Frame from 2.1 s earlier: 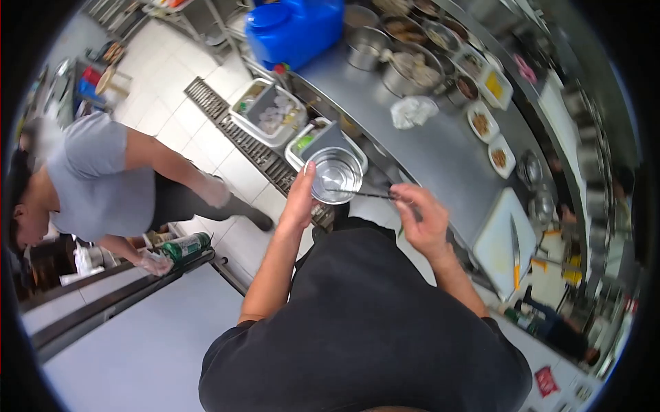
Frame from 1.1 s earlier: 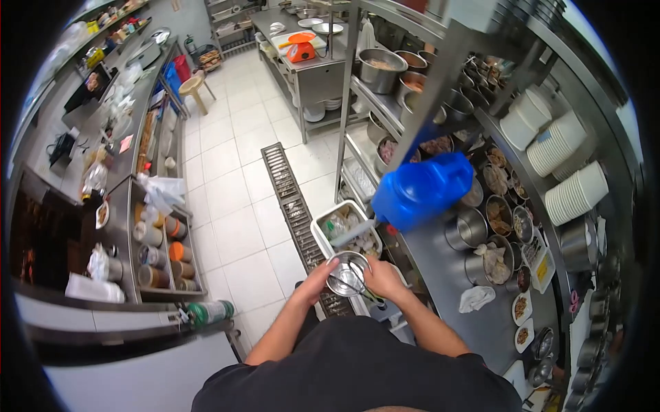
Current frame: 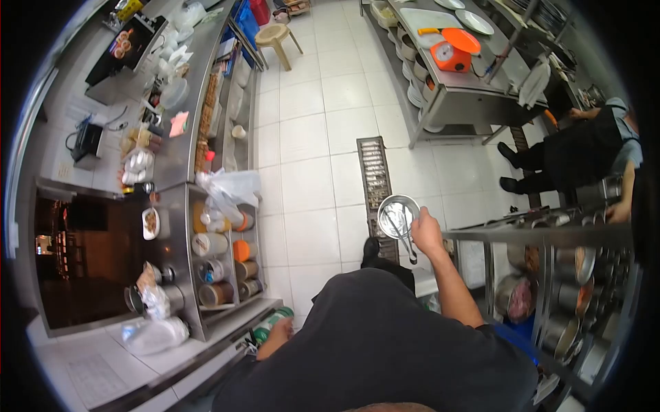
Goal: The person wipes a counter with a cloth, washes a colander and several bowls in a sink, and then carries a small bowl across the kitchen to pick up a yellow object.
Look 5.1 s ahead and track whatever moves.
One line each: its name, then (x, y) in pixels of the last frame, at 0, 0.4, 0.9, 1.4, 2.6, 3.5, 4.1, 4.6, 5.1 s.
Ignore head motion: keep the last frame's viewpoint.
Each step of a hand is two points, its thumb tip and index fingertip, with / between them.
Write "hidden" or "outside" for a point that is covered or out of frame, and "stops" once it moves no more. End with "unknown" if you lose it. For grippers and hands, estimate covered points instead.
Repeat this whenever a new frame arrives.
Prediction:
small steel bowl: (398, 216) (377, 102) (385, 19) outside outside outside hidden hidden hidden
metal tongs: (403, 236) (384, 117) (388, 26) outside outside hidden hidden hidden hidden
left hand: (291, 314)/(292, 320) (292, 257)/(290, 255) (288, 81)/(288, 87) (311, 77)/(309, 85) outside outside outside outside (374, 30)/(389, 41)
right hand: (417, 218)/(421, 217) (394, 104)/(397, 105) (398, 19)/(401, 21) outside outside outside outside (340, 11)/(341, 15) (293, 69)/(291, 71)

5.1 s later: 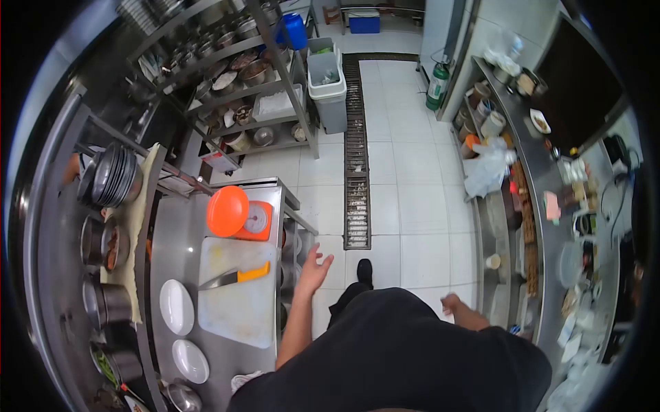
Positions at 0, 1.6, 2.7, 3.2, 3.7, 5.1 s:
left hand: (332, 256)/(317, 243) (332, 47)/(326, 49) (376, 84)/(380, 92) (341, 69)/(341, 77) (384, 88)/(391, 94) (374, 86)/(377, 95)
right hand: (438, 303)/(441, 304) (424, 109)/(426, 113) (366, 32)/(368, 34) (368, 29)/(368, 30) (368, 35)/(370, 37) (348, 32)/(348, 32)

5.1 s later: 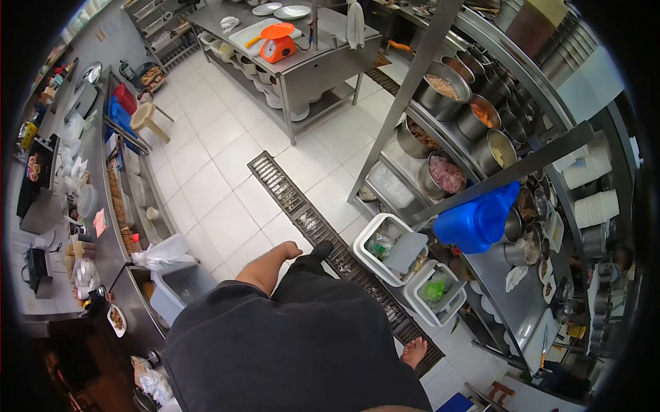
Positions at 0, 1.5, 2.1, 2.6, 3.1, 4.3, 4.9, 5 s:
dark plastic jug with gold label: hidden hidden hidden hidden hidden (470, 308) (478, 329) (477, 329)
left hand: (302, 253)/(296, 250) (307, 248)/(300, 247) (306, 250)/(299, 249) (312, 249)/(306, 249) (381, 256)/(378, 253) (499, 317)/(514, 313) stops
right hand: (423, 339)/(424, 339) (405, 335)/(400, 340) (392, 336)/(389, 340) (386, 339)/(383, 343) (392, 345)/(389, 346) (468, 301)/(466, 299) (484, 324)/(481, 325) (481, 322)/(477, 322)

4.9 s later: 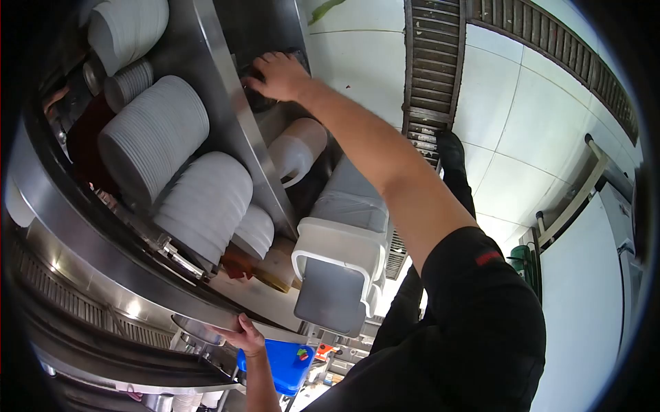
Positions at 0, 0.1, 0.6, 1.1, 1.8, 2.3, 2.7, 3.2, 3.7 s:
dark plastic jug with gold label: (270, 84) (272, 82) (290, 117) (263, 117) (263, 117) hidden hidden hidden hidden
clear plastic jug with yellow cap: hidden hidden (255, 81) (256, 75) (270, 49) (492, 195) (399, 375) (360, 389) (349, 379)
left hand: (240, 316)/(203, 318) (239, 316)/(203, 316) (241, 317)/(202, 319) (241, 321)/(207, 318) (244, 319)/(208, 317) (231, 335)/(191, 332) (375, 396)/(365, 397) (359, 400)/(351, 399) (337, 389)/(343, 386)
right hand: (246, 84)/(257, 62) (252, 95)/(267, 74) (280, 158)/(292, 135) (230, 100)/(221, 82) (261, 22)/(268, 17) (471, 209)/(483, 193) (397, 378)/(379, 374) (363, 395)/(354, 392) (350, 384)/(344, 382)

